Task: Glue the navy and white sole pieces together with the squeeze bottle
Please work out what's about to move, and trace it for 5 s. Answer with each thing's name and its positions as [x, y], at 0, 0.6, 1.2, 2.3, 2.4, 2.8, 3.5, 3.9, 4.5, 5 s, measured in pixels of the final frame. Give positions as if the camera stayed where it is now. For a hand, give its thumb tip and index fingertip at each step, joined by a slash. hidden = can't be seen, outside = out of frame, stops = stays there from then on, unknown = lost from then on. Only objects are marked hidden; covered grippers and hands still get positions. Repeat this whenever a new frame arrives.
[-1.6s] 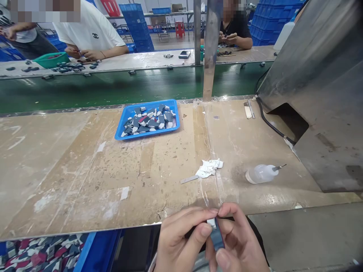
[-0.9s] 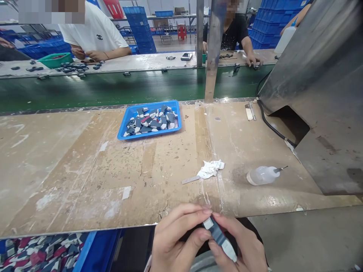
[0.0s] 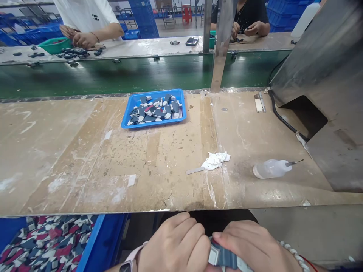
navy and white sole piece: [226, 258] [217, 238] [208, 213] [200, 196] [200, 195] [195, 193] [195, 200] [197, 196] stops
crumpled white tissue: [216, 160] [216, 160] [216, 160] [216, 169] [218, 176] [206, 190] [208, 193] [213, 189] [212, 185] [211, 188]
left hand: [215, 264]/[195, 267] [212, 249]/[195, 246] [206, 223]/[201, 195] [197, 202]/[195, 188] [198, 202]/[196, 187] [196, 198]/[196, 187] [195, 202]/[198, 192] [197, 200]/[197, 188] stops
right hand: [221, 271]/[207, 246] [219, 247]/[205, 227] [210, 219]/[198, 202] [217, 169]/[210, 166] [220, 176]/[212, 177] [201, 200]/[198, 203] [202, 199]/[197, 195] [201, 196]/[201, 192] [205, 189]/[204, 186] [204, 194]/[200, 191]

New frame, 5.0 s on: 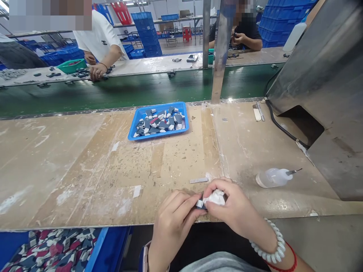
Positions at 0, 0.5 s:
crumpled white tissue: [216, 198] [217, 185]

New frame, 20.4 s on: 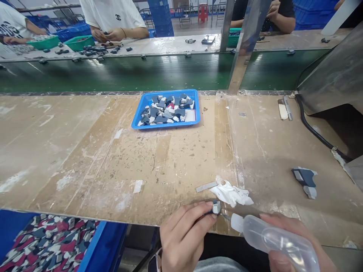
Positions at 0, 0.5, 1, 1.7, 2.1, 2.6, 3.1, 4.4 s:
navy and white sole piece with red patch: [215, 207] [214, 213] [222, 222] [219, 215] [219, 212] [219, 210] [219, 209] hidden
translucent squeeze glue bottle: [275, 242] [283, 238] [291, 234] [295, 237] [289, 239] [282, 236] [277, 230] hidden
left hand: [207, 219]/[216, 220] [209, 227]/[216, 235] [219, 232]/[222, 226] [214, 221]/[217, 227] [211, 216]/[215, 227] [211, 210]/[214, 225] [211, 210]/[211, 227] unknown

